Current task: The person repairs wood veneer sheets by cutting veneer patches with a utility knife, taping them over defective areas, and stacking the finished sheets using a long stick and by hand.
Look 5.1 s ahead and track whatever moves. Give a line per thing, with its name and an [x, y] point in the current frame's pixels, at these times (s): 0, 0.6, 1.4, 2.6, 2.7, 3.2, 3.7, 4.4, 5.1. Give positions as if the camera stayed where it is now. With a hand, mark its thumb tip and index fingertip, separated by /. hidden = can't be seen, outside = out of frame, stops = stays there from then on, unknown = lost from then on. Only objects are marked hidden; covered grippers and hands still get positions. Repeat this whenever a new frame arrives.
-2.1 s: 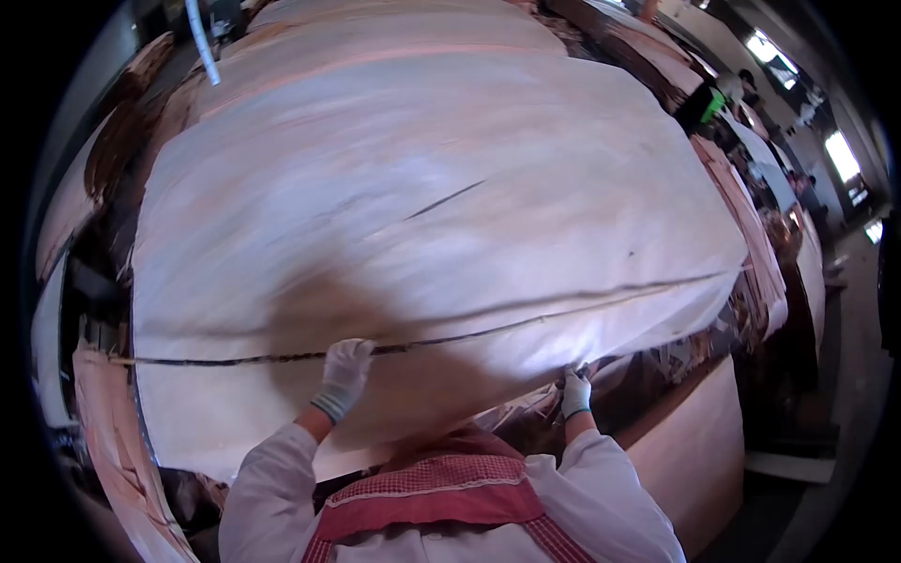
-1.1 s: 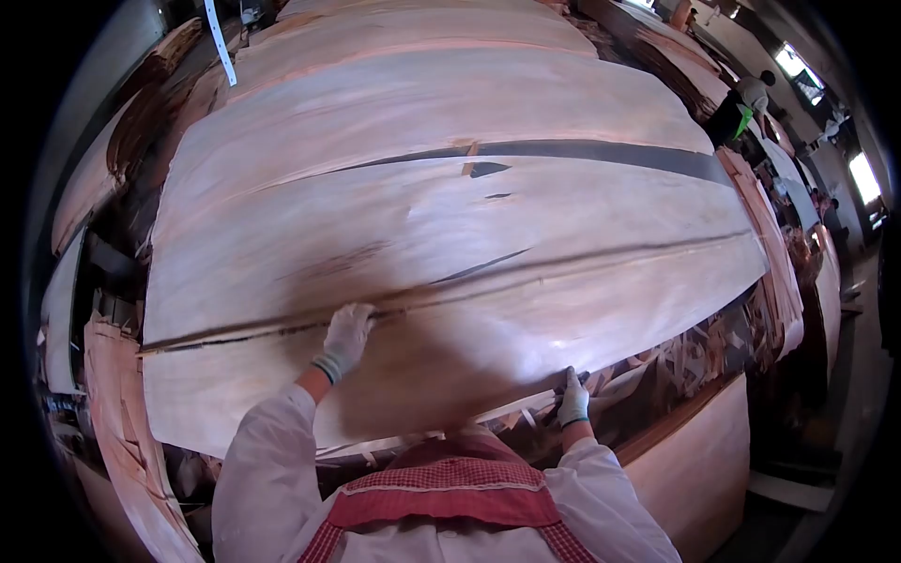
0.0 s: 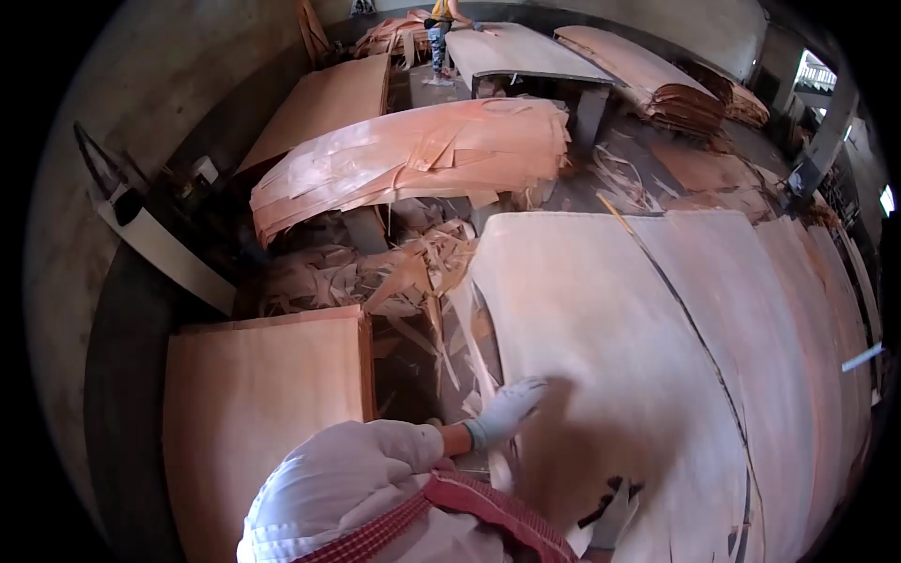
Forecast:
black utility knife: [602, 504] [508, 302] [471, 175] [510, 66] [519, 44] [544, 46] [591, 288] outside outside
long orange veneer strip: [415, 141] [415, 141] [415, 141] [459, 63] [460, 51] [482, 62] [490, 142] [674, 385] [628, 521]
left hand: [534, 407]/[545, 386] [371, 345]/[371, 343] [377, 148]/[380, 153] [391, 134]/[390, 124] [392, 135]/[392, 124] [438, 108]/[445, 115] [499, 128]/[511, 136] [699, 184]/[703, 196] [650, 382]/[653, 360]
right hand: [628, 480]/[617, 482] [513, 271]/[508, 279] [476, 165]/[474, 171] [506, 65]/[513, 67] [515, 43]/[522, 46] [532, 53]/[549, 54] [415, 427]/[443, 451] outside outside

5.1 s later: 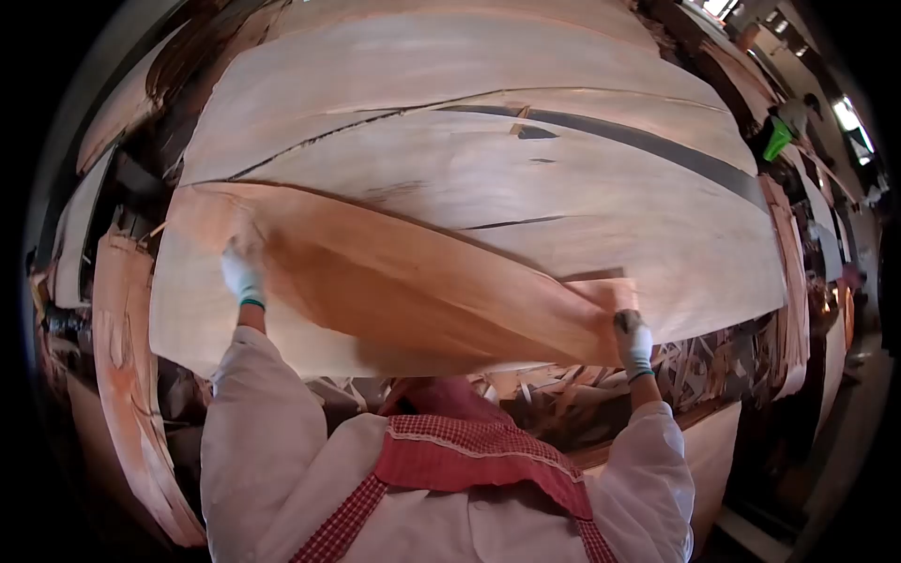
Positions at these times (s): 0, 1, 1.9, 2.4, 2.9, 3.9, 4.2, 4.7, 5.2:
black utility knife: [622, 321] [674, 261] [636, 225] [627, 241] [646, 185] [467, 230] [639, 221] [423, 212] [621, 190]
long orange veneer strip: [408, 281] [457, 269] [415, 257] [448, 298] [460, 269] [451, 259] stops
left hand: [253, 245]/[234, 239] [368, 274]/[344, 261] [323, 292]/[321, 296] [297, 362]/[286, 370] [506, 235]/[483, 218] [425, 206]/[409, 194] [435, 209]/[418, 193] [429, 217]/[400, 192] [439, 207]/[411, 188]
right hand: [618, 320]/[619, 313] [665, 261]/[671, 259] [629, 226]/[631, 223] [619, 242]/[622, 238] [641, 184]/[640, 172] [482, 234]/[483, 233] [635, 224]/[629, 221] [433, 206]/[430, 205] [609, 204]/[613, 194]

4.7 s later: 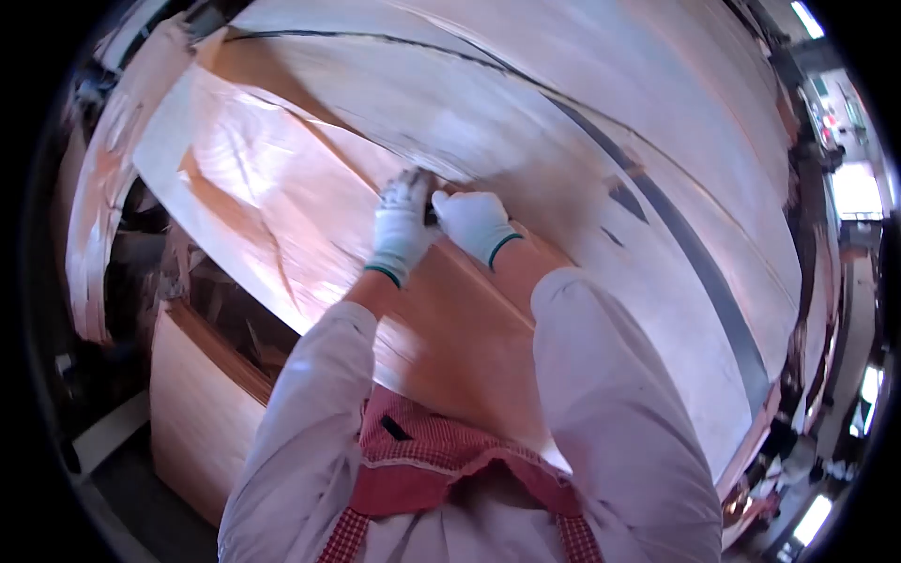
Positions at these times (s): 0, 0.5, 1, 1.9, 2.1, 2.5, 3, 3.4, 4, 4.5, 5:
black utility knife: [434, 208] [653, 341] [601, 429] [765, 450] [793, 399] [743, 257] [660, 215] [560, 154] [661, 281] [539, 128] [661, 330]
long orange veneer strip: [401, 267] [401, 267] [421, 276] [449, 254] [474, 227] [525, 139] [509, 152] stops
left hand: [436, 218]/[424, 168] [453, 217]/[437, 175] [445, 247]/[449, 236] [358, 88]/[363, 81] [357, 61]/[365, 54] outside [582, 162]/[587, 147] [540, 114]/[543, 92] [557, 135]/[557, 107] [557, 132]/[544, 91] [557, 135]/[555, 106]
right hand: [449, 209]/[448, 205] [630, 346]/[643, 336] [604, 435]/[614, 424] [759, 453]/[767, 449] [787, 393]/[792, 398] [741, 265]/[745, 267] [659, 222]/[661, 213] [563, 162]/[567, 167] [665, 288]/[665, 286] [548, 120]/[547, 119] [660, 335]/[667, 330]

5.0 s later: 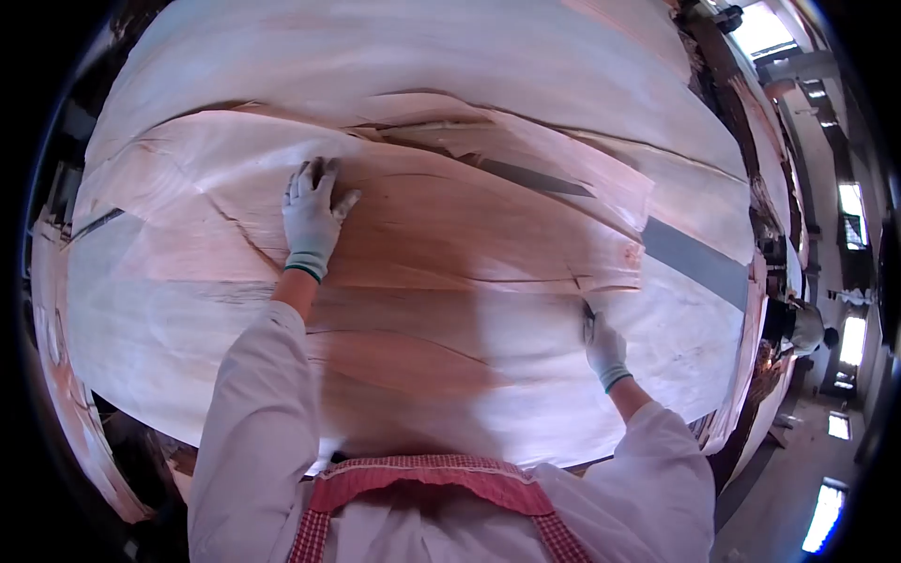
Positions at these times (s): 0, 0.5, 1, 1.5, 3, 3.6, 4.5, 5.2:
black utility knife: [587, 315] [596, 219] [706, 414] outside [134, 443] hidden outside outside
long orange veneer strip: [366, 211] [339, 168] [252, 207] [74, 385] [151, 401] stops
leaf-shaped veneer patch: [401, 363] [401, 363] [401, 363] [401, 363] [401, 363] [401, 363] [401, 363] [366, 355]
white tape strip: hidden hidden hidden hidden hidden hidden [466, 531] outside
left hand: [353, 192]/[334, 162] [350, 213]/[353, 203] [350, 214]/[353, 206] [123, 375]/[122, 353] unknown
right hand: [586, 323]/[594, 312] [596, 225]/[601, 217] [710, 434]/[732, 404] unknown

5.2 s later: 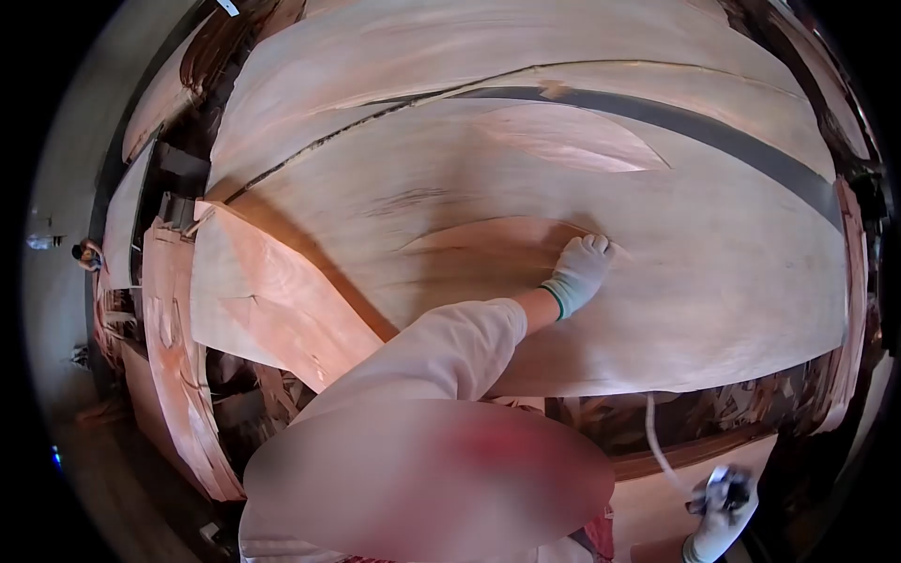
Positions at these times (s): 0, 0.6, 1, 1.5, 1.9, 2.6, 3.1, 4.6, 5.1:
black utility knife: [715, 498] [644, 323] [638, 300] [576, 310] [476, 305] [474, 301] [536, 334] [600, 293] [514, 230]
leaf-shaped veneer patch: [507, 239] [518, 248] [535, 246] stops
white tape strip: [669, 464] [638, 312] [621, 337] [554, 299] [447, 269] [451, 262] [518, 276] [619, 241] [486, 205]
left hand: [598, 260]/[603, 249] [603, 248]/[604, 238] [612, 273]/[629, 263] [554, 299]/[562, 293] [419, 241]/[417, 236] [434, 227]/[429, 219] [490, 275]/[493, 245] [537, 207]/[550, 193] [466, 183]/[477, 184]
right hand: [727, 478]/[724, 473] [651, 278]/[647, 284] [633, 273]/[642, 273] [561, 306]/[570, 295] [467, 300]/[471, 301] [463, 295]/[470, 305] [524, 293]/[528, 300] [610, 247]/[607, 250] [496, 223]/[501, 216]

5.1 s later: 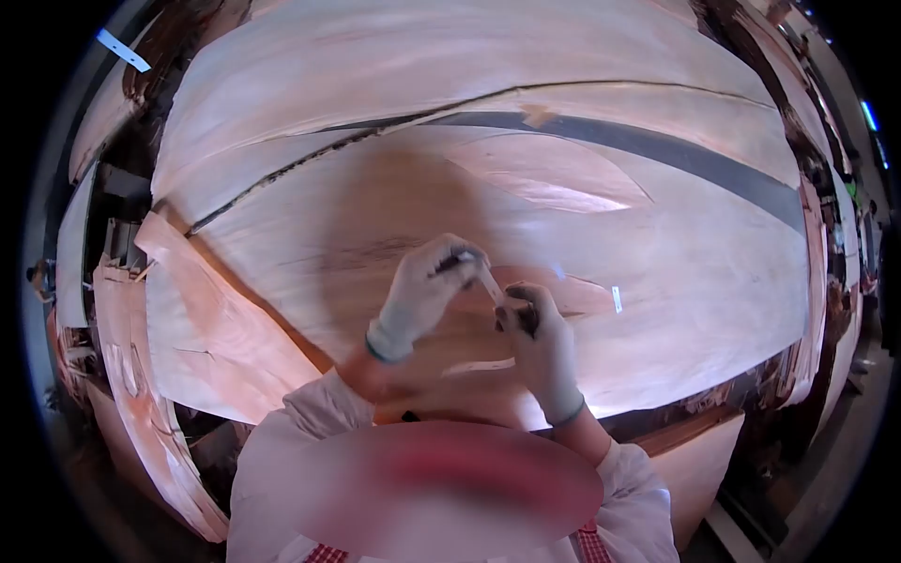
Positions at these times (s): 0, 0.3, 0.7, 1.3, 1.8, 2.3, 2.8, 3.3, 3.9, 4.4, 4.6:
black utility knife: [525, 317] [480, 247] [483, 230] [599, 234] [629, 189] [666, 238] [413, 378] [313, 471] [264, 478] hidden hidden
long orange veneer strip: [232, 324] [232, 324] [232, 324] [232, 324] [232, 324] [232, 324] [277, 368] [259, 417] [166, 491] [168, 514] [144, 495]
white tape strip: [489, 283] [454, 199] [456, 187] [590, 233] [617, 192] [647, 207] hidden hidden hidden hidden hidden
left hand: [472, 267]/[483, 266] [440, 155]/[437, 150] [454, 162]/[444, 136] [573, 191]/[567, 157] [603, 178]/[612, 167] [629, 163]/[634, 152] [234, 407]/[220, 415] [278, 465]/[280, 446] [169, 513]/[161, 501] [169, 534]/[166, 530] [140, 514]/[136, 507]
right hand: [506, 311]/[509, 299] [472, 239]/[472, 247] [476, 214]/[481, 221] [586, 235]/[592, 232] [617, 180]/[621, 190] [653, 233]/[655, 248] [397, 382]/[406, 368] [307, 475]/[301, 462] [234, 466]/[237, 458] [134, 370]/[137, 373] [126, 355]/[128, 344]

